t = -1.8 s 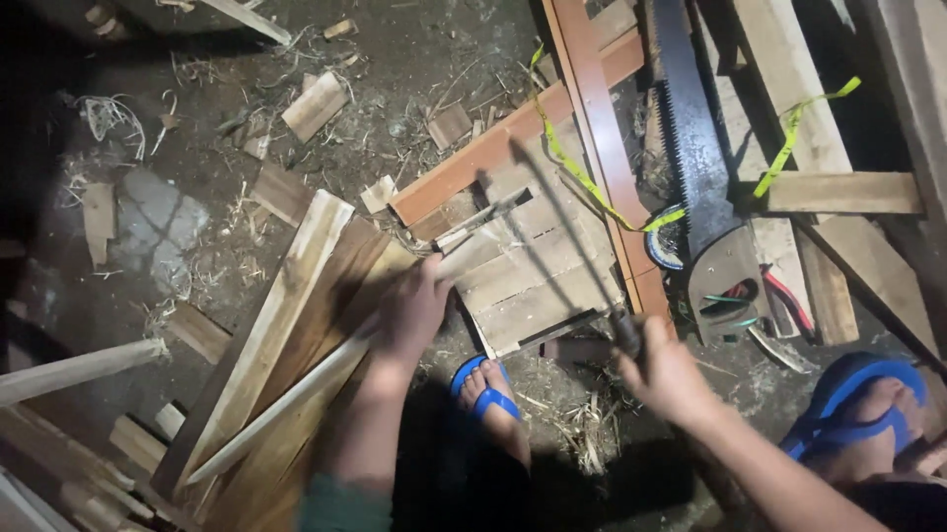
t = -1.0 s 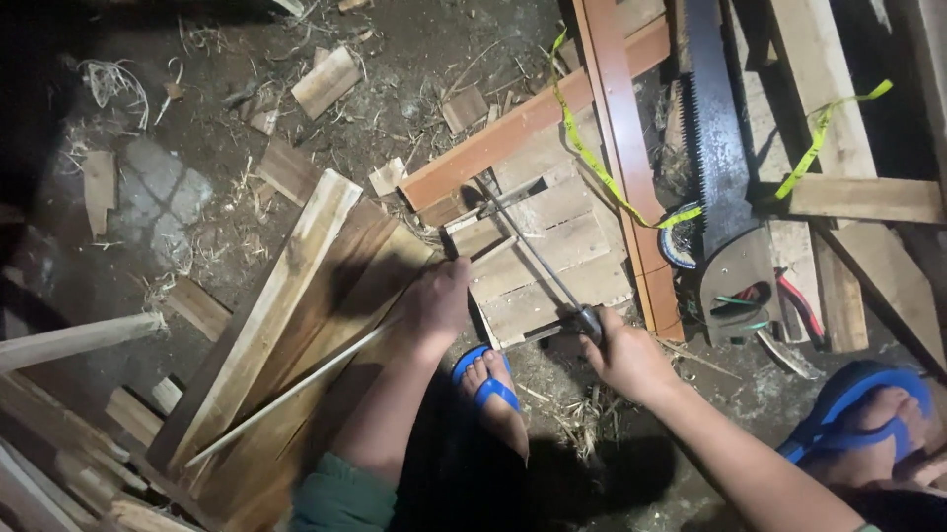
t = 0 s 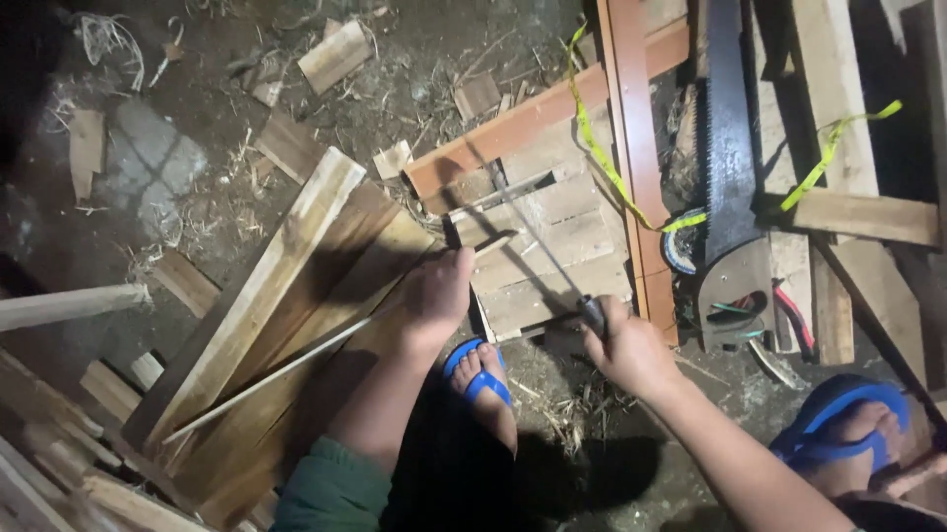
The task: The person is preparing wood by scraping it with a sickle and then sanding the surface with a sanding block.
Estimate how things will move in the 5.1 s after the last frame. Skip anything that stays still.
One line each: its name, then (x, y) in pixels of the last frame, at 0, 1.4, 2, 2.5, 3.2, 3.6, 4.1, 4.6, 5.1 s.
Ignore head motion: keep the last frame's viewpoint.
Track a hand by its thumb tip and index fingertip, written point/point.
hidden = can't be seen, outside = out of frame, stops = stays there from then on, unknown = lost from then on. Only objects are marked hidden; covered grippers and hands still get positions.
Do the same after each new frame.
left hand: (463, 270)/(463, 271) (464, 263)/(463, 264) (463, 261)/(462, 263) (464, 261)/(465, 263) (462, 264)/(463, 264) (462, 268)/(463, 268) (463, 264)/(465, 267) (470, 250)/(466, 268) (465, 255)/(462, 267)

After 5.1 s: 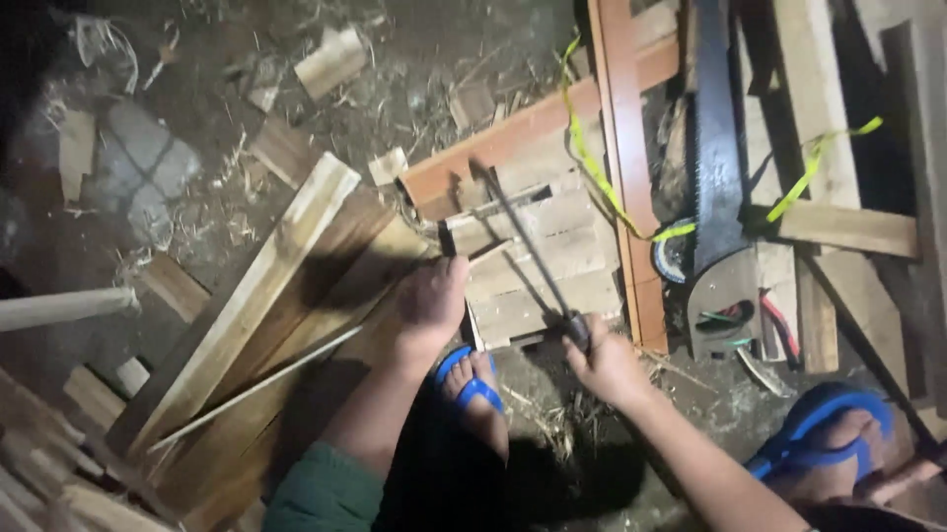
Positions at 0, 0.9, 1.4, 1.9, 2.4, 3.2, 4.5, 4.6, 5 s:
curved sickle with long handle: (555, 293) (553, 300) (547, 300) (546, 300) (548, 309) (539, 306) (542, 307) (548, 307) (544, 293)
left hand: (461, 269)/(457, 280) (457, 283)/(451, 291) (451, 270)/(444, 282) (451, 281)/(445, 282) (453, 282)/(446, 286) (451, 279)/(445, 283) (453, 280)/(447, 287) (456, 281)/(446, 291) (447, 285)/(442, 284)

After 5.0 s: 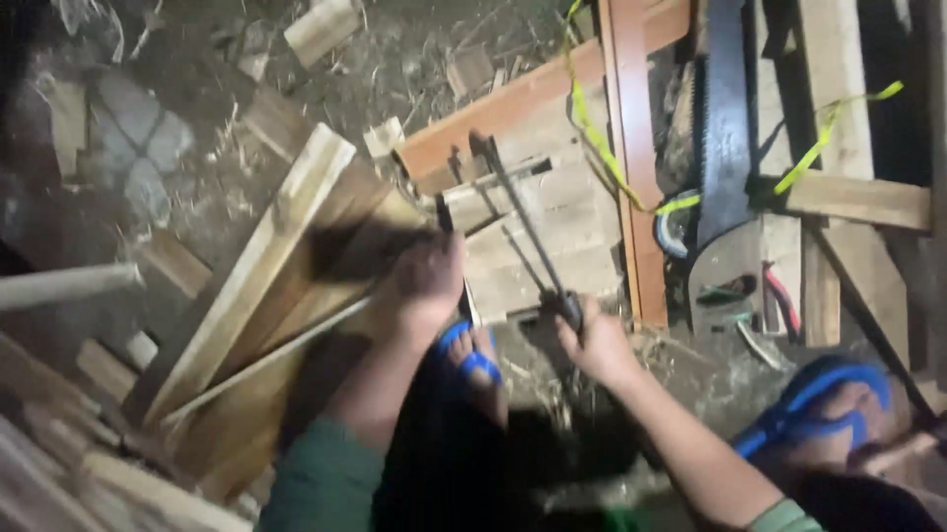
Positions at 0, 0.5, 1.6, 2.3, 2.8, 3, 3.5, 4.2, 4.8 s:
curved sickle with long handle: (550, 273) (546, 267) (548, 274) (605, 285) (577, 305) (573, 303) (554, 297) stops
thin pale wooden slat: (343, 313) (338, 311) (335, 320) (330, 410) (335, 380) (326, 343) (353, 337) (342, 337) (342, 343)
left hand: (452, 269)/(447, 267) (454, 251)/(445, 268) (455, 254)/(449, 261) (451, 339)/(446, 329) (474, 306)/(483, 294) (466, 259)/(459, 264) (460, 268)/(455, 272) (462, 261)/(453, 272) (465, 268)/(453, 275)
right hand: (559, 334)/(577, 322) (557, 331)/(572, 317) (555, 328)/(569, 309) (609, 354)/(619, 337) (587, 364)/(598, 349) (581, 363)/(596, 352) (563, 351)/(575, 334) stops

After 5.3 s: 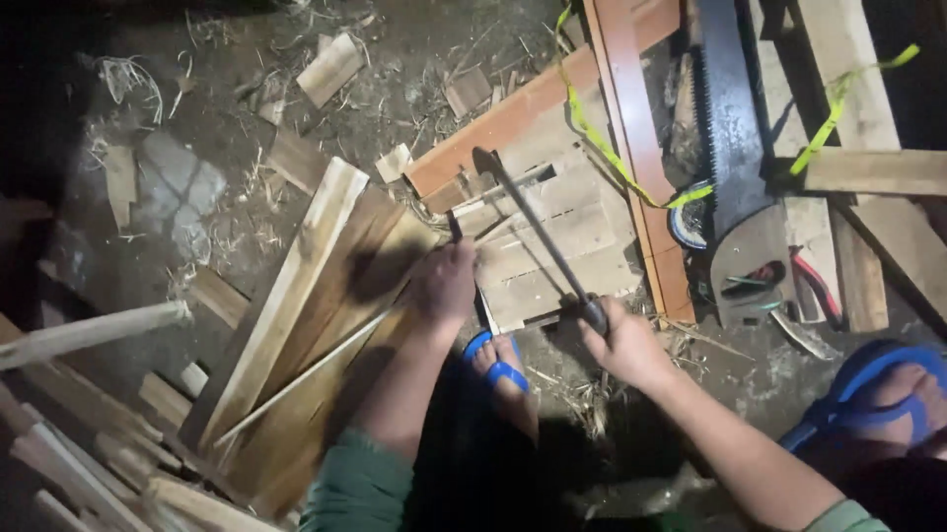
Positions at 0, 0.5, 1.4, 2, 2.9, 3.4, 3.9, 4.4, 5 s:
thin pale wooden slat: (367, 327) (368, 330) (360, 352) (366, 335) (359, 351) (355, 352) (360, 352) (355, 357) (365, 340)
left hand: (473, 258)/(461, 262) (475, 257)/(461, 265) (472, 265)/(460, 274) (472, 272)/(460, 284) (470, 268)/(461, 278) (464, 273)/(464, 274) (472, 264)/(465, 271) (469, 263)/(463, 271) (467, 270)/(467, 256)

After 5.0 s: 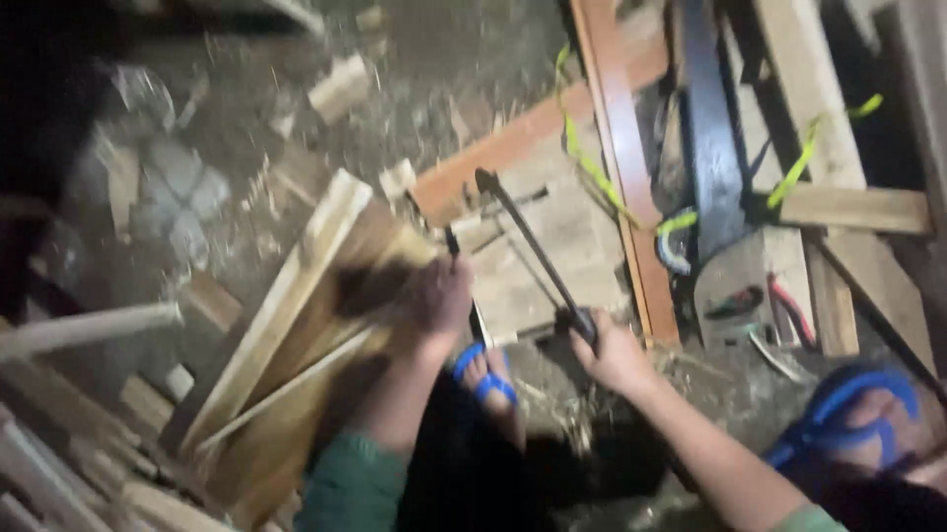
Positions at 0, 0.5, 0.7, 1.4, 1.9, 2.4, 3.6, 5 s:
curved sickle with long handle: (561, 290) (558, 297) (564, 290) (572, 317) (598, 303) (591, 301) (568, 289) (570, 286)
thin pale wooden slat: (355, 341) (354, 350) (349, 344) (368, 369) (368, 365) (356, 325) (355, 337) (351, 320)
left hand: (459, 278)/(460, 265) (460, 286)/(461, 275) (461, 279)/(459, 279) (474, 315)/(472, 303) (479, 304)/(485, 281) (455, 250)/(462, 267) (468, 253)/(467, 253) (471, 247)/(460, 263)
right hand: (579, 345)/(588, 324) (578, 352)/(586, 329) (579, 346)/(588, 322) (597, 368)/(603, 358) (614, 364)/(616, 358) (608, 356)/(623, 351) (584, 335)/(599, 322) (586, 340)/(600, 335)

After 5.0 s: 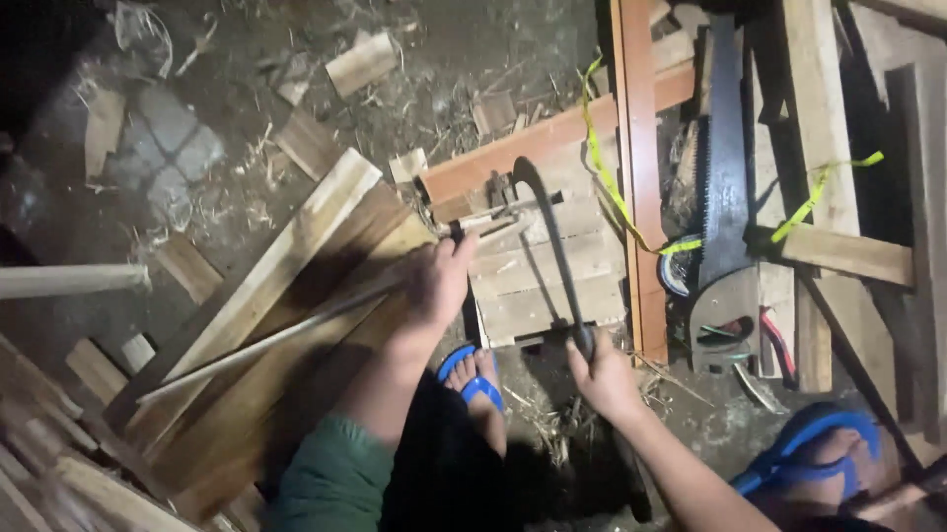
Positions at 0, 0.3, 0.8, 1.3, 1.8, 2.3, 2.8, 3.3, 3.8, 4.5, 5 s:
curved sickle with long handle: (571, 300) (560, 303) (560, 309) (553, 303) (620, 312) (648, 298) (629, 284) (672, 261) (672, 216) stops
thin pale wooden slat: (333, 312) (335, 314) (333, 321) (327, 315) (336, 340) (399, 367) (395, 348) (359, 340) (405, 351) (398, 339) (388, 329)
small dark sanding block: (549, 355) (549, 355) (549, 355) (549, 355) (549, 355) (549, 355) (549, 355) (549, 355) (565, 357) (608, 312) (569, 304)
left hand: (473, 248)/(457, 263) (483, 238)/(462, 257) (480, 254)/(463, 256) (454, 260)/(457, 241) (456, 299)/(456, 273) (509, 381)/(500, 300) (511, 330)/(523, 273) (478, 316)/(480, 266) (514, 355)/(521, 285) (515, 320)/(504, 288) (510, 297)/(488, 282)
right hand: (575, 355)/(587, 351) (562, 350)/(579, 347) (559, 352)/(576, 349) (560, 353)/(572, 345) (608, 362)/(631, 339) (627, 360)/(656, 340) (606, 339)/(632, 314) (641, 306)/(668, 277) (571, 383)/(574, 362) (618, 349)/(622, 318) (602, 318)/(585, 312)

